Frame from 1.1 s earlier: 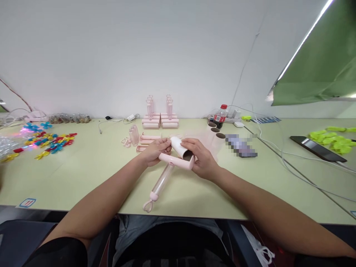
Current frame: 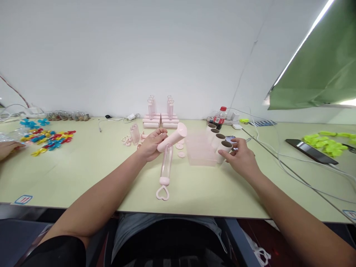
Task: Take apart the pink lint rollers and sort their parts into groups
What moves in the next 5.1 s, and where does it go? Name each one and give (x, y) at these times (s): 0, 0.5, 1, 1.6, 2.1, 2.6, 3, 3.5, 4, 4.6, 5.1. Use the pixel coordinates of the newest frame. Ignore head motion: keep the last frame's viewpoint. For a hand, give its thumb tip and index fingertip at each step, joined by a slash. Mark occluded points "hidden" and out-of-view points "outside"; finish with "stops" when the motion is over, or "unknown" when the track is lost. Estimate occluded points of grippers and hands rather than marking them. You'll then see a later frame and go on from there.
pink roller frame: (171, 139) (172, 137) (176, 145) (171, 154) (171, 154) (145, 134) (149, 155) (151, 154) (152, 151) (152, 149) (148, 150)
clear pink handle tube: (166, 162) (181, 151) (187, 151) (185, 153) (187, 154) (189, 142) (187, 144) (185, 145) (185, 147) (187, 147) (195, 147)
pink heart-shaped handle cap: (163, 191) (192, 169) hidden hidden hidden hidden hidden hidden hidden hidden (178, 155)
left hand: (187, 134)/(184, 133) (177, 126)/(173, 127) (192, 146)/(190, 152) (192, 155)/(193, 155) (192, 156)/(193, 151) (167, 135)/(164, 137) (164, 153)/(162, 157) (165, 152)/(164, 155) (165, 149)/(164, 152) (166, 147)/(168, 144) (201, 162)/(194, 157)
right hand: (236, 150)/(245, 142) (210, 158)/(206, 150) (205, 156)/(198, 148) (204, 160)/(197, 152) (204, 162)/(197, 154) (209, 150)/(204, 143) (207, 152)/(202, 145) (205, 154)/(200, 147) (204, 155)/(199, 148) (202, 155)/(200, 150) (203, 151)/(205, 149)

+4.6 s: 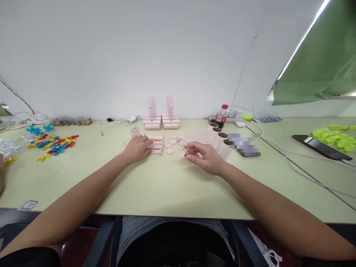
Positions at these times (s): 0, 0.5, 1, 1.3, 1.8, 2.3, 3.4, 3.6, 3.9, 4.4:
clear pink handle tube: (188, 148) (197, 148) (195, 153) (197, 157) (205, 150) (201, 157) (198, 159) stops
pink heart-shaped handle cap: hidden (179, 156) (177, 158) (177, 160) (142, 135) hidden hidden hidden hidden hidden
left hand: (167, 149)/(169, 146) (203, 163)/(196, 157) (197, 161)/(192, 161) (195, 156)/(192, 165) (161, 131)/(161, 134) (141, 156)/(139, 153) (149, 149)/(146, 140) (148, 147)/(144, 136) (147, 146)/(143, 135) (145, 149)/(140, 140)
right hand: (204, 156)/(202, 151) (205, 152)/(206, 149) (206, 149)/(202, 153) (207, 156)/(202, 154) (215, 149)/(211, 146) (207, 158)/(204, 154) stops

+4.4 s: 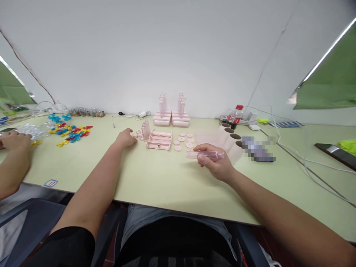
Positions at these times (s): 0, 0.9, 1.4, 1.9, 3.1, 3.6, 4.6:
clear pink handle tube: (205, 155) (204, 156) (204, 155) (204, 156) (203, 156) (199, 162) (145, 130)
left hand: (153, 142)/(150, 133) (151, 140)/(148, 142) unknown
right hand: (213, 157)/(211, 153) (212, 158)/(210, 154) (212, 158)/(210, 154) (211, 158)/(210, 154) (210, 159)/(209, 155) (206, 163)/(220, 170) (200, 167)/(200, 168)

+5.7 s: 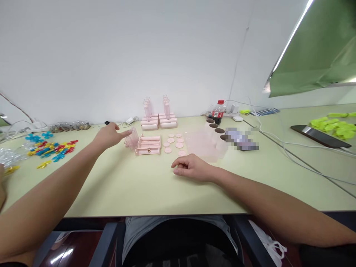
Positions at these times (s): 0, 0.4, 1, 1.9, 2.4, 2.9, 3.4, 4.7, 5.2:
translucent pink roller cover: (150, 127) (150, 127) (150, 125) (188, 135) (196, 118) (196, 130) stops
white lint roll: hidden hidden (150, 124) (185, 135) (168, 127) (163, 124) (165, 125) (181, 155) (179, 154)
pink roller frame: hidden hidden (150, 121) (176, 137) (160, 133) (157, 133) (158, 133) (173, 162) (171, 161)
clear pink handle with heart cap: hidden hidden (148, 107) (167, 139) (155, 141) (152, 142) (153, 142) (159, 174) (159, 175)
left hand: (150, 132)/(136, 130) (157, 106)/(158, 96) (162, 106)/(161, 107) (180, 145)/(184, 136) (174, 140)/(176, 134) (174, 139)/(174, 134) (177, 141)/(176, 136) (186, 155)/(184, 149) (180, 155)/(180, 147)
right hand: (191, 172)/(189, 171) (191, 173)/(189, 170) (191, 173)/(188, 170) (201, 139)/(200, 135) (210, 108)/(206, 99) (218, 118)/(225, 124) (215, 129)/(219, 130) (193, 165)/(190, 148) (191, 163)/(189, 149)

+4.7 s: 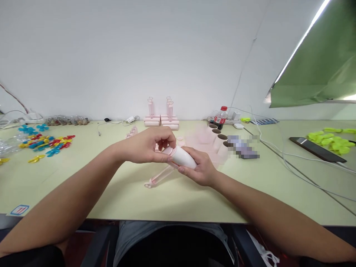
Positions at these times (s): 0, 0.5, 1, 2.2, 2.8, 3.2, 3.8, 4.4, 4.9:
white lint roll: (184, 157) (181, 157) (182, 149) (182, 152) (184, 151) (189, 143) (188, 144) (185, 150) (167, 133)
pink roller frame: (175, 164) (173, 163) (175, 159) (158, 169) (161, 169) (166, 168) (172, 169) (171, 170) (164, 153)
clear pink handle with heart cap: (160, 177) (159, 177) (148, 170) (141, 168) (143, 173) (148, 171) (153, 177) (152, 175) (147, 169)
left hand: (189, 159)/(188, 152) (182, 157)/(184, 150) (184, 144)/(194, 140) (188, 152)/(188, 143) (188, 148)/(183, 140) (186, 145)/(185, 137) (189, 149)/(188, 148) (194, 140)/(189, 149) (175, 125)/(173, 136)
right hand: (195, 169)/(193, 151) (193, 166)/(192, 152) (196, 155)/(196, 146) (196, 160)/(193, 146) (198, 156)/(195, 146) (202, 146)/(202, 142) (202, 148)/(201, 144) (205, 142)/(198, 147) (203, 143)/(202, 146)

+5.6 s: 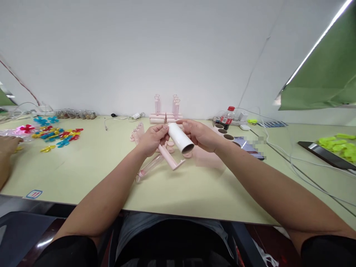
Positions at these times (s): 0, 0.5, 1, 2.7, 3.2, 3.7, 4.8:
white lint roll: (181, 139) (221, 106) (230, 126) (226, 128) stops
pink roller frame: (169, 157) (171, 159) (172, 159) (190, 148) (186, 170) (188, 171) (184, 128)
clear pink handle with heart cap: (150, 167) (152, 170) (152, 169) (197, 154) (197, 162) (198, 170) (186, 178)
left hand: (189, 126)/(184, 134) (192, 129)/(190, 129) (192, 131)/(191, 132) (206, 146)/(205, 143) (209, 169)/(210, 169) (213, 169)/(208, 168) (203, 132)/(198, 122)
right hand: (197, 125)/(192, 125) (239, 102)/(242, 91) (244, 131)/(243, 123) (205, 159)/(207, 161) unknown

